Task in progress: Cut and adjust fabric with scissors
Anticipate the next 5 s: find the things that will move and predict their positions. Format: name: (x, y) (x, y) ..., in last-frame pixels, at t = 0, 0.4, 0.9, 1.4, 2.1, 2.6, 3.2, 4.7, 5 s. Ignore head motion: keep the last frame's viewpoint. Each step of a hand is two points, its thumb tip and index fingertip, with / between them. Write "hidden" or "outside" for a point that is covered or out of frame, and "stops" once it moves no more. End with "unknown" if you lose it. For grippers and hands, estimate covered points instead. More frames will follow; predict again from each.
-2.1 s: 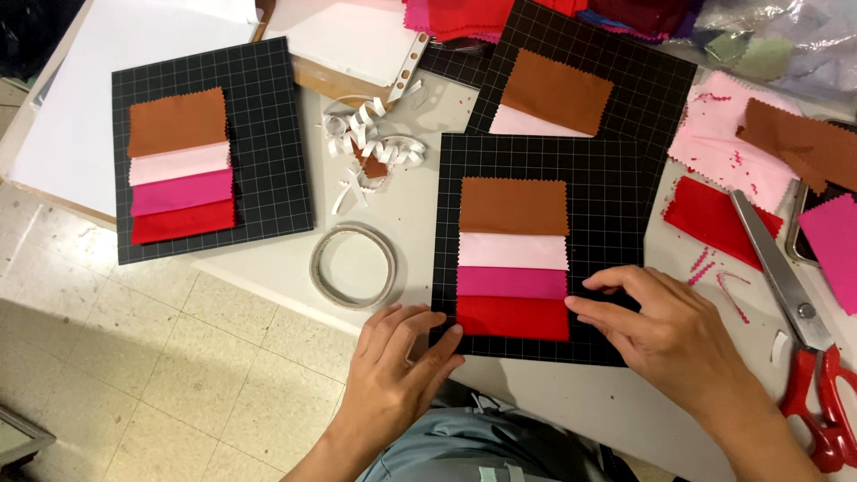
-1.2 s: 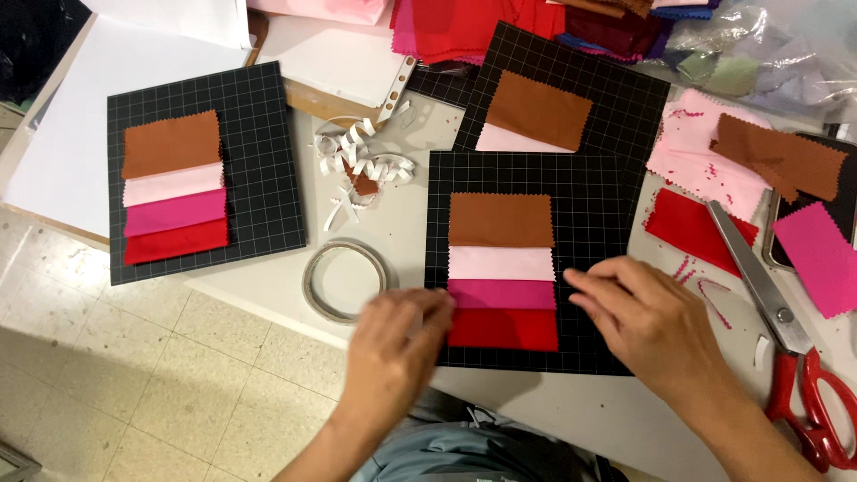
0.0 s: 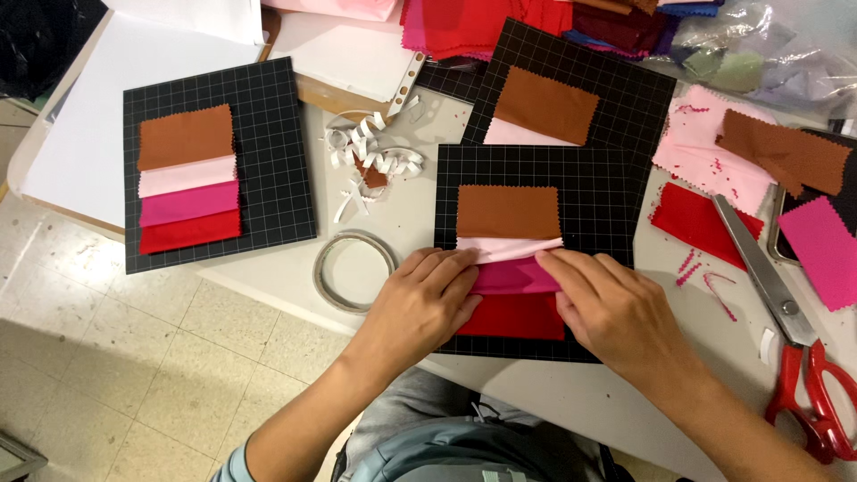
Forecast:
left hand: (479, 289)/(475, 273) (466, 273)/(475, 264) (463, 261)/(471, 256) (461, 265)/(475, 262) (457, 260)/(457, 263) (452, 273)/(448, 286) (447, 283)/(451, 290) (432, 280)/(447, 285) (430, 280)/(447, 285)
right hand: (558, 284)/(544, 267) (552, 269)/(546, 258) (560, 268)/(550, 258) (561, 274)/(556, 260) (557, 274)/(551, 265) (567, 288)/(552, 288) stops

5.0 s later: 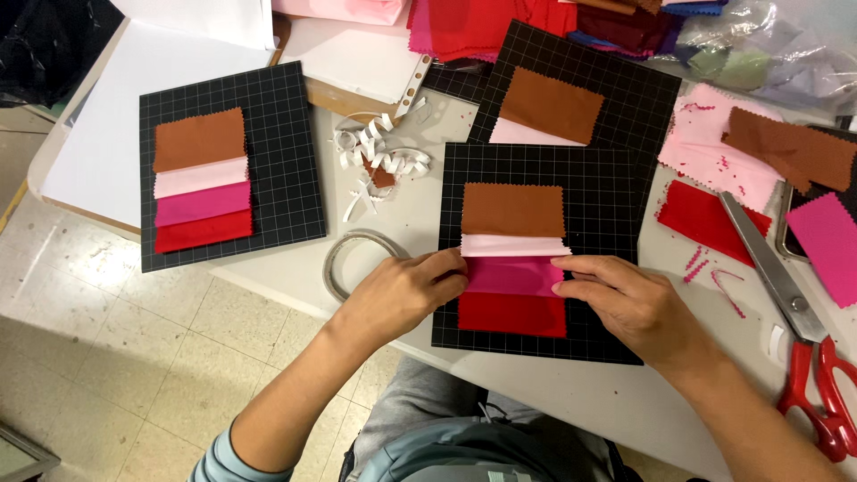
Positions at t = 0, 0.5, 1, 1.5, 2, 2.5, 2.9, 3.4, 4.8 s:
left hand: (438, 277)/(455, 282) (440, 278)/(455, 282) (453, 284)/(457, 288) (454, 285)/(458, 289) (455, 285)/(458, 288) (467, 295)/(467, 297) (515, 315)/(535, 277) (476, 306)/(480, 255) (474, 306)/(483, 303)
right hand: (578, 284)/(561, 287) (580, 285)/(561, 287) (579, 284)/(563, 293) (579, 284)/(563, 294) (579, 283)/(565, 296) (584, 284)/(570, 297) (578, 294)/(546, 276) (586, 303)/(561, 257) (552, 306)/(547, 290)

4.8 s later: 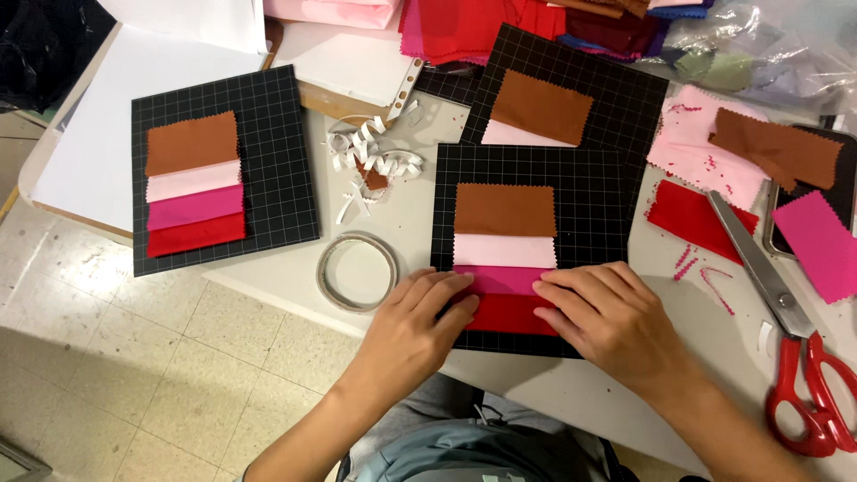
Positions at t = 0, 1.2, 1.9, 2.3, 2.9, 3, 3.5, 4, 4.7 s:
magenta fabric swatch: (505, 280) (504, 255) (505, 257) (502, 271) stops
light pink fabric swatch: (505, 250) (507, 239) (508, 232) (501, 245) stops
left hand: (465, 305)/(474, 302) (455, 261)/(465, 257) (450, 267)/(456, 271) (444, 280)/(449, 289) (444, 286)/(450, 291) (444, 285)/(451, 290) (443, 287)/(450, 290) stops
right hand: (542, 304)/(537, 288) (553, 267)/(548, 259) (550, 281)/(549, 274) (556, 290)/(546, 292) (558, 289)/(543, 294) stops

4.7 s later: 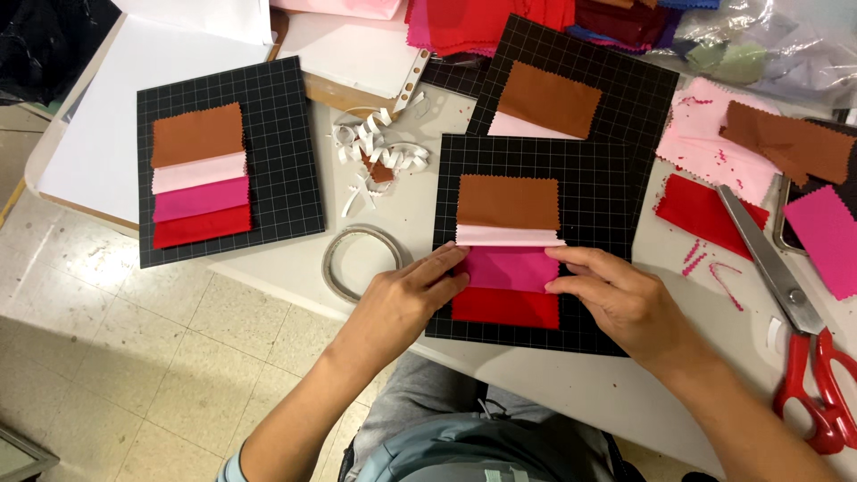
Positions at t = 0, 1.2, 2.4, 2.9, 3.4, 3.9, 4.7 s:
left hand: (451, 287)/(462, 285) (468, 321)/(489, 300) (495, 295)/(520, 264) (498, 312)/(513, 271) (455, 319)/(494, 269) (434, 295)/(457, 261) (542, 297)/(578, 262)
right hand: (570, 284)/(551, 289) (572, 279)/(556, 285) (606, 262)/(559, 263) (604, 262)/(558, 262) (608, 271)/(563, 277) (586, 272)/(544, 263) (517, 174)/(490, 188)

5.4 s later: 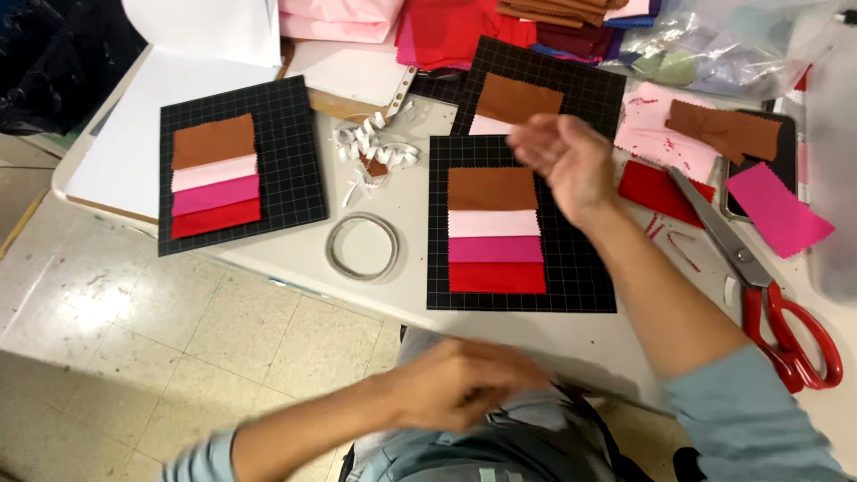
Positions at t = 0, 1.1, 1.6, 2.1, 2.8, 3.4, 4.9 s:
black grid board with fabric swatches: (520, 222) (520, 222) (566, 124) (558, 80) (559, 87) (556, 90) (555, 111)
magenta fabric swatch: (495, 249) (495, 249) (525, 190) (521, 132) (521, 137) (521, 140) (520, 162)
light pink fabric swatch: (494, 224) (494, 224) (528, 155) (526, 99) (525, 106) (524, 109) (523, 130)
left hand: (499, 386)/(548, 387) (419, 286)/(422, 251) (454, 196)/(471, 181) (458, 115)/(474, 100) (458, 119)/(474, 106) (496, 151)/(482, 122) (466, 125)/(480, 110)
right hand: (558, 115)/(533, 118) (631, 219)/(640, 191) (659, 164)/(661, 144) (637, 142)/(649, 103) (634, 146)/(647, 107) (633, 147)/(646, 110) (584, 144)/(659, 112)

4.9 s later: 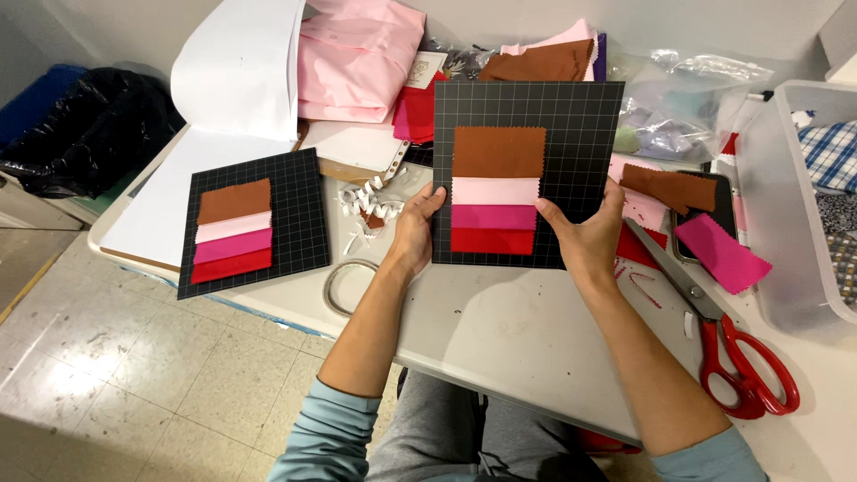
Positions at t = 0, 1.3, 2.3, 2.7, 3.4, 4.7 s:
black grid board with fabric swatches: (520, 175) (520, 175) (530, 242) (531, 270) stops
magenta fabric swatch: (493, 217) (491, 217) (508, 273) (508, 290) stops
light pink fabric swatch: (495, 191) (494, 192) (508, 247) (509, 267) (526, 267) (506, 255)
left hand: (445, 187)/(457, 175) (439, 186)/(454, 176) (418, 177)/(414, 150) (478, 228)/(486, 206) (511, 255)/(526, 248) (504, 298)/(520, 277)
right hand: (540, 200)/(596, 175) (554, 201)/(588, 177) (587, 257)/(599, 233) (580, 289)/(614, 246) (552, 282)/(557, 282) (544, 263)/(542, 262)

